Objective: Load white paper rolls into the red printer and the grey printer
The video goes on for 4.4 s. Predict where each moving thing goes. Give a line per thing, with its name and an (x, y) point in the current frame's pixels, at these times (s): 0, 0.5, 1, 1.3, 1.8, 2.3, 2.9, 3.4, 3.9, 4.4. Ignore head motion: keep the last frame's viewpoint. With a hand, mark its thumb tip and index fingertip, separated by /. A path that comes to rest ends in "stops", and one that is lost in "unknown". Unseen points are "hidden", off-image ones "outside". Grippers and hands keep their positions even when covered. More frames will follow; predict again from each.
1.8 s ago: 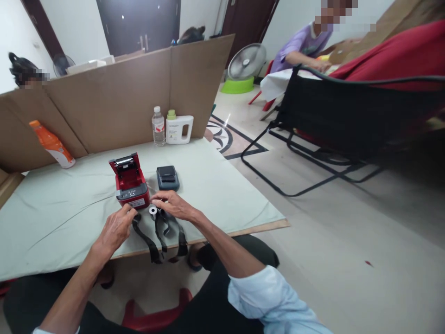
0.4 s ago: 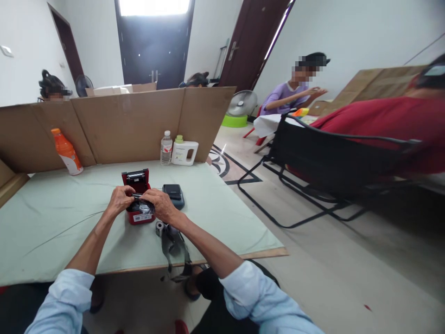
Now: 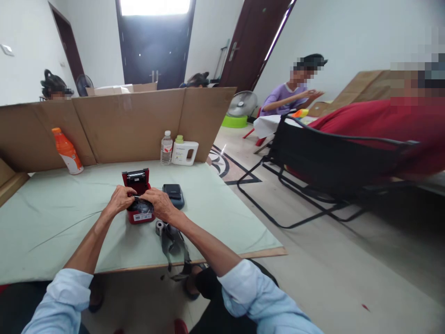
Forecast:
left hand: (131, 198)/(138, 195) (132, 199)/(140, 201) (134, 197)/(141, 198) (134, 193)/(138, 193) (129, 183)/(128, 171) (134, 214)/(133, 194) (134, 215)/(132, 195) stops
right hand: (146, 202)/(139, 202) (147, 206)/(138, 203) (146, 210)/(138, 206) (147, 212)/(141, 211) (147, 216)/(143, 217) (147, 218)/(143, 219) (152, 202)/(150, 193) (152, 211)/(148, 193) (152, 213)/(149, 195) (152, 213)/(150, 191)

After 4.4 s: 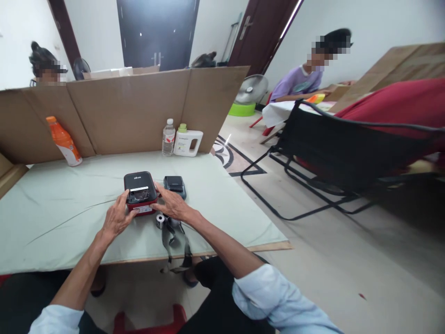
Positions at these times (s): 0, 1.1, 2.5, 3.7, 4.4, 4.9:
red printer with black lid: (140, 193) (91, 197) stops
small grey printer: (175, 186) (175, 186) (178, 184) (146, 195) stops
left hand: (135, 210)/(129, 190) (90, 210)/(79, 192) (170, 199)/(170, 186) (140, 200)/(138, 186) (140, 194)/(140, 189) (141, 190)/(141, 193)
right hand: (151, 206)/(150, 183) (100, 210)/(100, 196) (183, 184)/(182, 193) (156, 198)/(151, 198) (156, 199)/(152, 194) (155, 199)/(151, 191)

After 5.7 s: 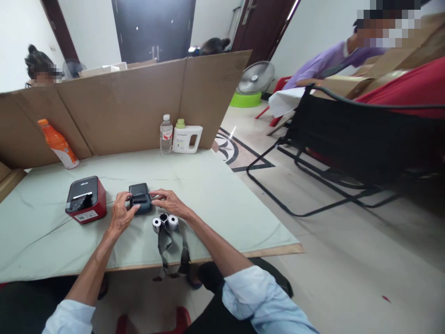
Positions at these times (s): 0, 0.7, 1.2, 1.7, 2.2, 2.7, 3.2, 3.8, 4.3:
left hand: (137, 204)/(133, 195) (136, 207)/(133, 194) (137, 209)/(132, 194) (139, 210)/(133, 195) (140, 211)/(134, 197) (132, 209)/(134, 197) (128, 201)/(134, 196) (131, 208)/(133, 196) (139, 212)/(134, 192)

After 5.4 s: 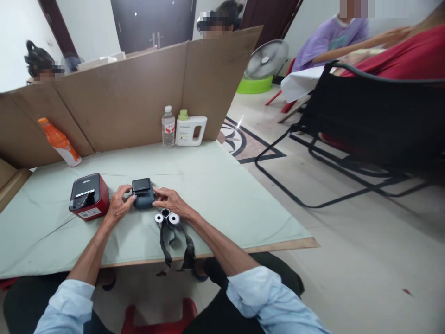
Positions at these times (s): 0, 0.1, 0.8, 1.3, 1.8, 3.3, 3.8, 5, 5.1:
left hand: (133, 196)/(134, 189) (132, 194)/(134, 187) (131, 180)/(129, 175) (137, 185)/(134, 181) (139, 187)/(140, 182) (157, 206)/(162, 203) (157, 221)/(164, 213) (162, 215)/(169, 215) (164, 215)/(170, 217)

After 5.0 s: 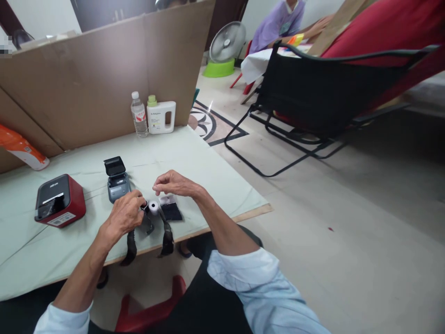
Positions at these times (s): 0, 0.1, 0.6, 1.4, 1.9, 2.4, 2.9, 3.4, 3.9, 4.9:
small grey printer: (118, 186) (118, 186) (118, 186) (118, 186) (118, 186) (118, 186) (118, 186) (109, 196) (110, 195) (114, 194)
thin paper roll with wide dark core: (144, 206) (145, 205) (125, 186) (115, 180) (117, 182) (117, 184) (117, 188) hidden hidden hidden
left hand: (139, 211)/(147, 209) (141, 211)/(147, 211) (127, 192)/(133, 194) (112, 182)/(112, 175) (113, 186)/(116, 180) (111, 187)/(119, 181) (105, 179)/(107, 170) (108, 176)/(110, 170) (111, 190)/(115, 183) (117, 206)/(114, 187)
right hand: (152, 190)/(156, 195) (152, 190)/(155, 195) (146, 195)/(141, 185) (129, 182)/(120, 183) (123, 183)/(116, 184) (122, 185)/(115, 185) (123, 196)/(119, 194) (119, 196)/(121, 197) (121, 199)/(123, 201) (127, 201)/(121, 186)

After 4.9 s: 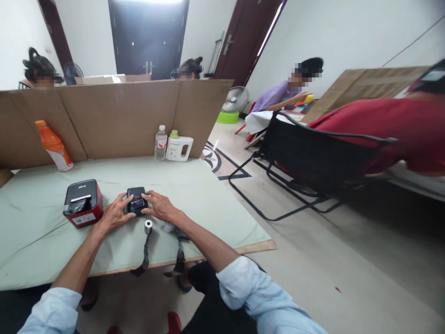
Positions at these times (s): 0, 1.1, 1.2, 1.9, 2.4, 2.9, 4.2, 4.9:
small grey printer: (136, 201) (141, 195) (149, 191) (171, 193) stops
white paper roll with short dark strip: (182, 218) (182, 218) (182, 218) (182, 218) (175, 221) (186, 212) (172, 222) (171, 225)
white paper roll with long dark strip: (148, 225) (148, 225) (148, 225) (148, 225) (150, 222) (150, 222) (157, 223) (148, 230)
white paper roll with long dark strip: (169, 222) (169, 222) (169, 222) (169, 222) (163, 223) (163, 222) (163, 222) (157, 229)
left hand: (133, 214)/(133, 196) (138, 209)/(137, 188) (145, 206)/(144, 185) (154, 205)/(154, 193) (149, 229)/(153, 218) (147, 226)/(155, 216) (152, 230)/(161, 217) (80, 213)/(66, 199)
right hand: (143, 211)/(140, 196) (148, 206)/(147, 196) (155, 203)/(153, 193) (184, 205)/(182, 198) (170, 222)/(166, 218) (184, 216)/(183, 214) (173, 227)/(167, 220) (179, 219)/(175, 216)

